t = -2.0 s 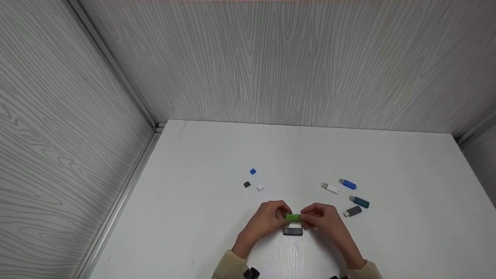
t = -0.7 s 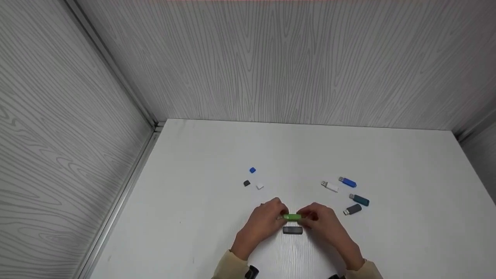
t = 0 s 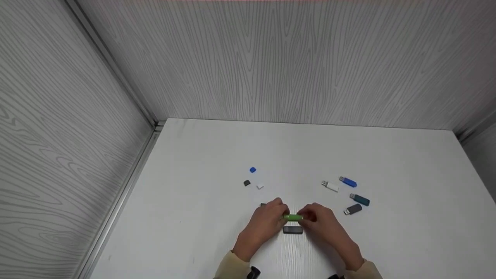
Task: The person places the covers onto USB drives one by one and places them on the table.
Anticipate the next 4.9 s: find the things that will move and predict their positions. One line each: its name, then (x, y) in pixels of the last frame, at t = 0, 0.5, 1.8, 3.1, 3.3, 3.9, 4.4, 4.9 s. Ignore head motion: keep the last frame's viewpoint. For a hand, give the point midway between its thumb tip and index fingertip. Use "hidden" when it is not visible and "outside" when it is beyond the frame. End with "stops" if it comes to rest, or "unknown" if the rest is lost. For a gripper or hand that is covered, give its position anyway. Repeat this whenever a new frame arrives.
left hand: (283, 213) (283, 213) (278, 205) (256, 192) (254, 191) (251, 186) (248, 183) (247, 182)
right hand: (296, 214) (296, 214) (301, 210) (312, 210) (313, 210) (317, 209) (320, 209) (325, 209)

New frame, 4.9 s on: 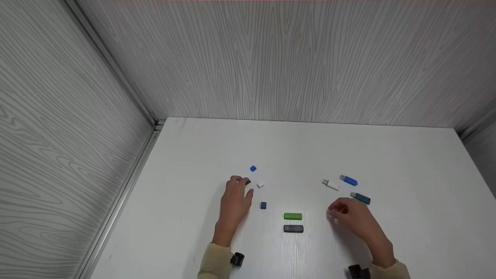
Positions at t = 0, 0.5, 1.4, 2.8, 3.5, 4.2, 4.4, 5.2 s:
right hand: (326, 208) (333, 206) (347, 204) (353, 203) (351, 205) (348, 210) stops

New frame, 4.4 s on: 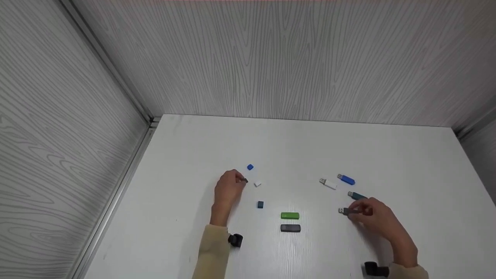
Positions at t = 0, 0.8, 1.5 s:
dark gray USB drive: (348, 211) (345, 211) (331, 206)
right hand: (346, 209) (344, 209) (330, 202)

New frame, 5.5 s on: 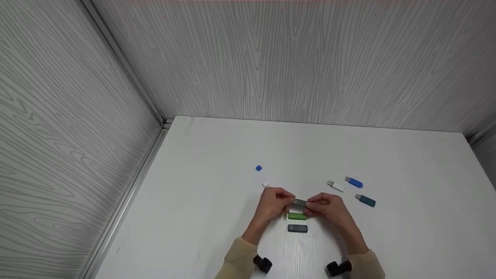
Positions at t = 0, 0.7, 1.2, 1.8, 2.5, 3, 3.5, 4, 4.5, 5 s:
left hand: (291, 195) (292, 198) (290, 198) (287, 199) (288, 201) (287, 200) (283, 194) (277, 190) (272, 188) (267, 184)
right hand: (303, 199) (303, 197) (302, 197) (302, 199) (302, 202) (303, 203) (305, 199) (316, 194) (324, 192) (329, 190)

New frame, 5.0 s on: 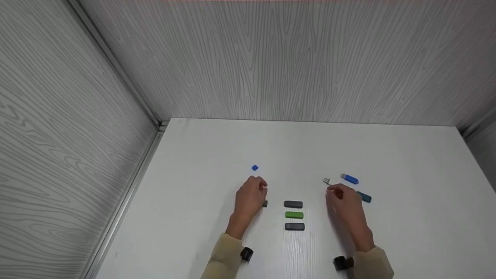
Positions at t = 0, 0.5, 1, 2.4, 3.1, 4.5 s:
white USB cap: (262, 183) (262, 183) (262, 183) (263, 182) (264, 183) (273, 185)
right hand: (325, 187) (331, 181) (332, 179) (330, 182) (329, 181) (323, 186)

